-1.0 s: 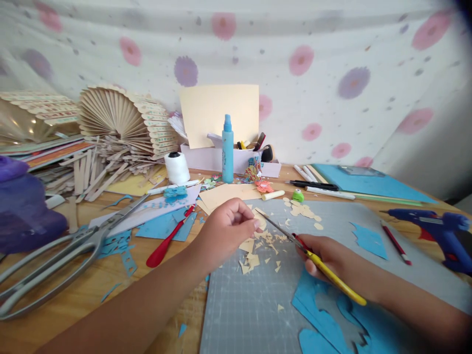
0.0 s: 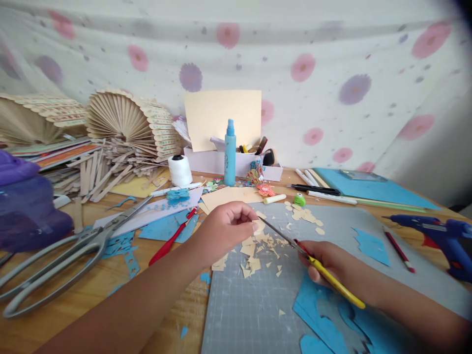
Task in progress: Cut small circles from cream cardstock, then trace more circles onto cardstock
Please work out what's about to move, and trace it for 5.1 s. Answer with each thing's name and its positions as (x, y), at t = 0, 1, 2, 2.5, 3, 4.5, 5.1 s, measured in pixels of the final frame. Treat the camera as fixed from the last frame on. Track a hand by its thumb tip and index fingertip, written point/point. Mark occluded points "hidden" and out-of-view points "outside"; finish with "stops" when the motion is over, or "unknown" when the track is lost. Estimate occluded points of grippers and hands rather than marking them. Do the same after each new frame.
small cream cardstock circle: (259, 226) (258, 233) (252, 218) (256, 215) (260, 218) (261, 228) (260, 229)
left hand: (260, 225)/(255, 226) (259, 233)/(256, 231) (256, 223)/(247, 213) (257, 214)/(249, 214) (261, 220)/(254, 223) (265, 231)/(253, 232) (263, 230)/(254, 226)
right hand: (302, 275)/(313, 271) (305, 272)/(300, 275) (305, 271)/(303, 269) (300, 264)/(299, 265) (303, 270)/(306, 269) (302, 270)/(303, 269) (306, 274)/(301, 271)

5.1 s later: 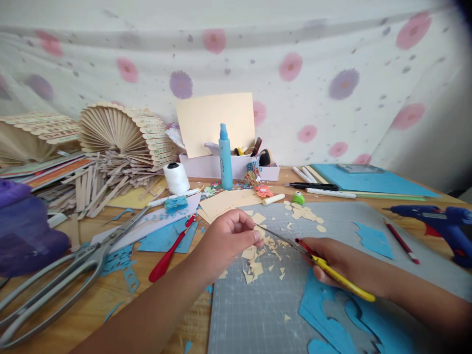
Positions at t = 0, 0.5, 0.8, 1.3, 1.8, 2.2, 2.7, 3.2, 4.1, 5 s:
scissors with yellow and red handles: (310, 256) (310, 256) (311, 256) (314, 253) (310, 254) (310, 254) (308, 256) (307, 257) (307, 258) (375, 208)
small cream cardstock circle: (259, 233) (259, 233) (259, 234) (257, 221) (253, 221) (255, 221) (255, 225) (258, 229) (260, 233) (295, 202)
left hand: (262, 234)/(253, 231) (262, 235)/(253, 236) (261, 235)/(252, 235) (257, 225)/(250, 225) (256, 218)/(248, 223) (260, 216)/(249, 224) (261, 218)/(254, 221) (264, 225)/(255, 228) (266, 227)/(257, 232) (296, 211)/(290, 212)
right hand: (309, 275)/(305, 273) (314, 272)/(318, 277) (309, 277)/(309, 271) (303, 269)/(310, 273) (299, 274)/(309, 270) (302, 273)/(310, 268) (300, 272)/(304, 271) (298, 272)/(305, 277) (296, 271)/(308, 274) (354, 208)/(348, 215)

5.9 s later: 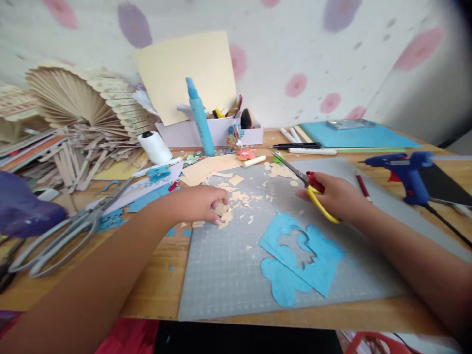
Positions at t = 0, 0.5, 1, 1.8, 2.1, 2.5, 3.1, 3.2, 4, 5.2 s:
scissors with yellow and red handles: (308, 186) (305, 195) (302, 205) (295, 208) (294, 212) (294, 213) (299, 218) (298, 217) (295, 218) (301, 221)
small cream cardstock piece: hidden hidden hidden (249, 194) (249, 200) (250, 200) (249, 198) (251, 198) (251, 198) (242, 203)
left hand: (220, 221)/(224, 209) (218, 211)/(222, 207) (218, 198)/(222, 203) (255, 197)/(243, 199) (258, 202)/(244, 202) (259, 203)/(242, 206) (258, 201)/(237, 206) (260, 201)/(238, 206) (258, 196)/(242, 206) (249, 210)/(233, 211)

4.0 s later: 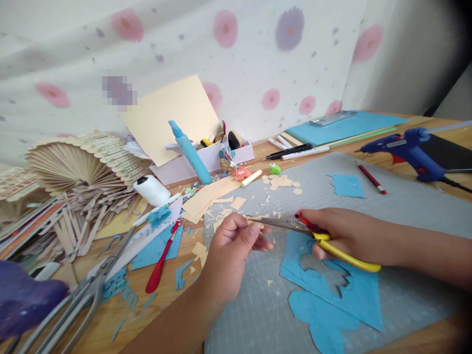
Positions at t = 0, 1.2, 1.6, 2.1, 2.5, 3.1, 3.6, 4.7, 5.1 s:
scissors with yellow and red handles: (312, 233) (320, 234) (317, 234) (316, 236) (318, 238) (320, 239) (321, 240) (317, 228) (318, 229)
small cream cardstock piece: (257, 226) (249, 233) (249, 227) (253, 229) (254, 234) (258, 239) (259, 241) (256, 222) (253, 223)
left hand: (263, 224)/(250, 237) (258, 240)/(242, 245) (255, 230)/(241, 227) (255, 232)/(242, 229) (254, 237)/(242, 233) (259, 239)/(251, 220) (261, 243)/(252, 224) (253, 221)/(247, 227) (253, 225)/(246, 222)
right hand: (308, 249)/(311, 239) (320, 252)/(325, 244) (312, 250)/(316, 244) (309, 252)/(313, 245) (315, 257)/(313, 245) (320, 256)/(320, 248) (320, 260)/(325, 253) (312, 243)/(319, 241) (317, 243)/(325, 241)

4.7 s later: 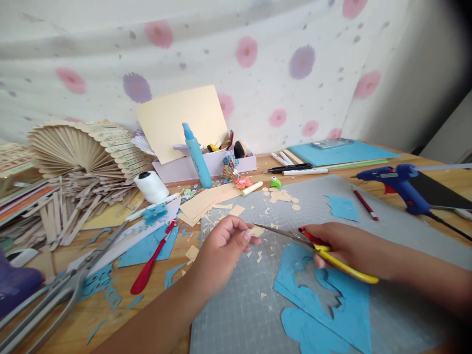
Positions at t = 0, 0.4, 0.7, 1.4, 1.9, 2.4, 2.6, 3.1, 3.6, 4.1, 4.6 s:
scissors with yellow and red handles: (313, 245) (314, 246) (322, 249) (318, 251) (316, 252) (313, 252) (314, 253) (315, 245) (319, 250) (317, 256) (319, 257)
small cream cardstock piece: (257, 231) (254, 231) (256, 236) (259, 239) (259, 241) (260, 243) (260, 244) (257, 239) (255, 238) (260, 247) (262, 252)
left hand: (254, 229)/(247, 235) (254, 233)/(247, 229) (255, 238)/(249, 234) (259, 240)/(249, 238) (260, 242)/(248, 245) (261, 244)/(249, 247) (261, 246)/(250, 249) (256, 241)/(248, 241) (254, 242)/(249, 236) (254, 249)/(246, 249) (252, 253)/(247, 262)
right hand: (308, 259)/(314, 258) (312, 260)/(320, 258) (317, 266)/(312, 258) (307, 268)/(306, 260) unknown

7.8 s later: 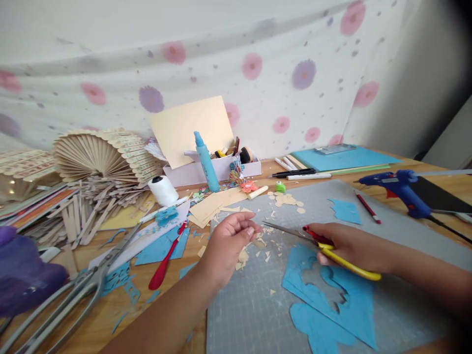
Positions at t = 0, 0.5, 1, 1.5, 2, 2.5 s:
small cream cardstock piece: (267, 249) (271, 258) (266, 261) (266, 256) (260, 242) (261, 235)
left hand: (258, 230)/(254, 220) (269, 264)/(275, 252) (266, 264)/(269, 261) (266, 259)/(269, 263) (258, 242)/(257, 247) (264, 239)/(260, 243)

